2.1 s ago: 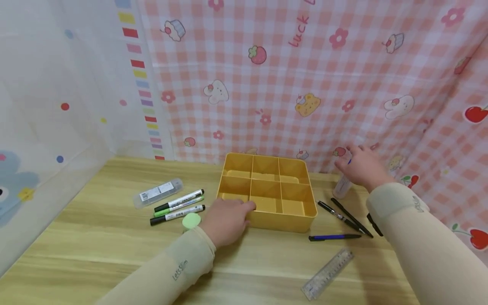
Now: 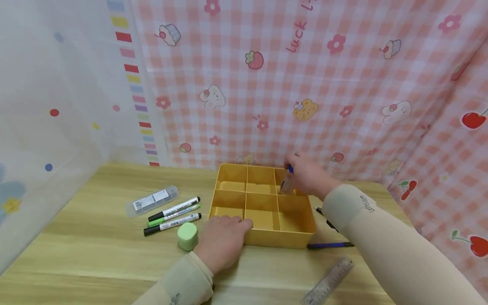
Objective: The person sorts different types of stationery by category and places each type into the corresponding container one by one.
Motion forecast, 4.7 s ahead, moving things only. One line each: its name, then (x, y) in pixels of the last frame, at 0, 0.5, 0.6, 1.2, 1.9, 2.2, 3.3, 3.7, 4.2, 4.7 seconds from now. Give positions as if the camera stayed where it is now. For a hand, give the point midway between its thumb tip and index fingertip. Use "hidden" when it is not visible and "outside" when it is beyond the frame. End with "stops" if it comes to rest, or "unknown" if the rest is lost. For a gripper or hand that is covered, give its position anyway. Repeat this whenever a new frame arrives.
thin black pen: (347, 222) (347, 222) (347, 222) (347, 222) (347, 222) (347, 222) (342, 214) (341, 212) (335, 197) (306, 206)
right hand: (282, 171) (281, 176) (281, 176) (281, 172) (295, 156) (319, 177) (344, 218) (344, 215) (335, 199) (310, 207)

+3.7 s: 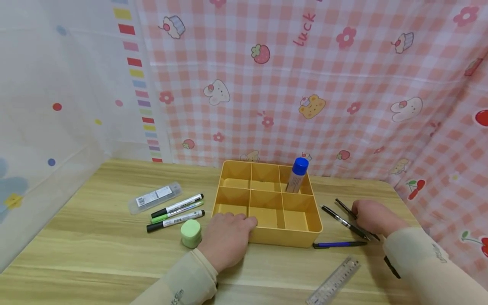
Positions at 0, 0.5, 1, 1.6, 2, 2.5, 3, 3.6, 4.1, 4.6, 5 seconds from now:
thin black pen: (350, 212) (345, 196) (316, 205) (308, 208) (304, 208) (298, 210) (296, 209) (295, 210) (297, 213) (298, 212) (302, 220)
right hand: (349, 214) (342, 198) (316, 206) (313, 212) (309, 212) (305, 212) (300, 209) (297, 207) (297, 204) (295, 204) (324, 205)

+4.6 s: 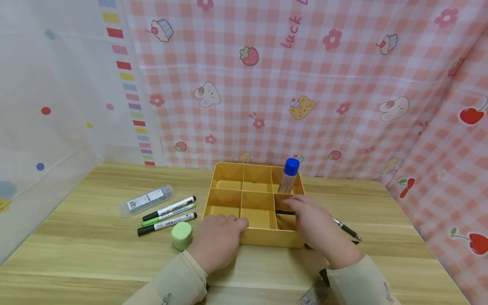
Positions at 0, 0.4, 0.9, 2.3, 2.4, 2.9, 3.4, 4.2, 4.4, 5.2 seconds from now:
black and silver gel pen: (342, 225) (342, 225) (342, 225) (340, 221) (340, 222) (343, 227) (344, 228) (341, 214) (340, 212) (327, 213)
right hand: (287, 204) (315, 205) (331, 217) (339, 231) (339, 231) (342, 234) (346, 229) (341, 216) (339, 215) (328, 214)

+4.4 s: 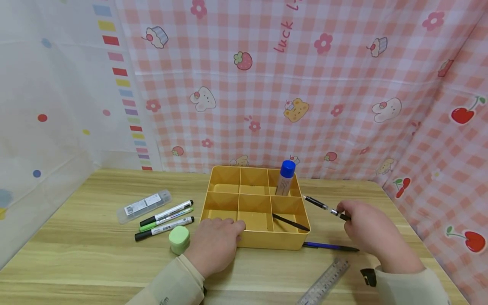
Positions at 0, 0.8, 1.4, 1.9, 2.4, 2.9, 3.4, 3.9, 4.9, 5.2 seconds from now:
black and silver gel pen: (334, 212) (320, 212) (308, 218) (301, 222) (299, 224) (297, 224) (294, 222) stops
right hand: (336, 215) (324, 215) (313, 220) (310, 223) (308, 224) (304, 225) (302, 224) stops

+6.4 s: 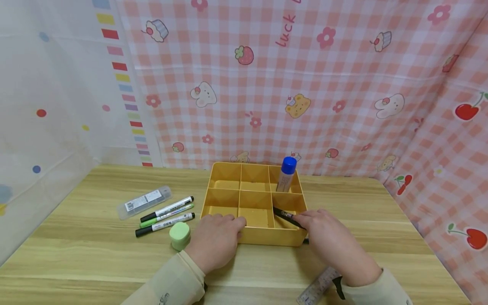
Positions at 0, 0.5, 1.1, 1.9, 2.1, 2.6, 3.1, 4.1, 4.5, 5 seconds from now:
blue pen: (307, 241) (307, 241) (307, 241) (307, 241) (307, 241) (307, 241) (307, 241) (319, 242) stops
right hand: (300, 218) (300, 219) (299, 219) (298, 218) (300, 217) (302, 215) (313, 234) (322, 246) stops

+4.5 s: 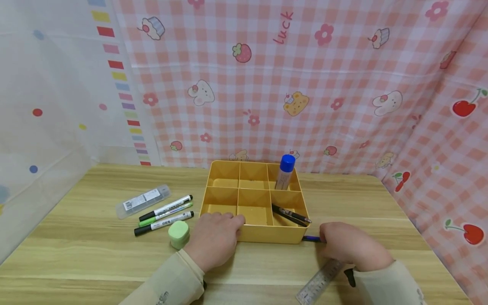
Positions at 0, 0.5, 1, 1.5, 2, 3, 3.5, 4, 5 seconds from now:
blue pen: (316, 239) (317, 239) (315, 239) (315, 245) (315, 248) (313, 242) (315, 240) (313, 245) (308, 221)
right hand: (320, 243) (321, 242) (312, 238) (314, 242) (314, 244) (313, 238) (314, 237) (312, 241) (305, 221)

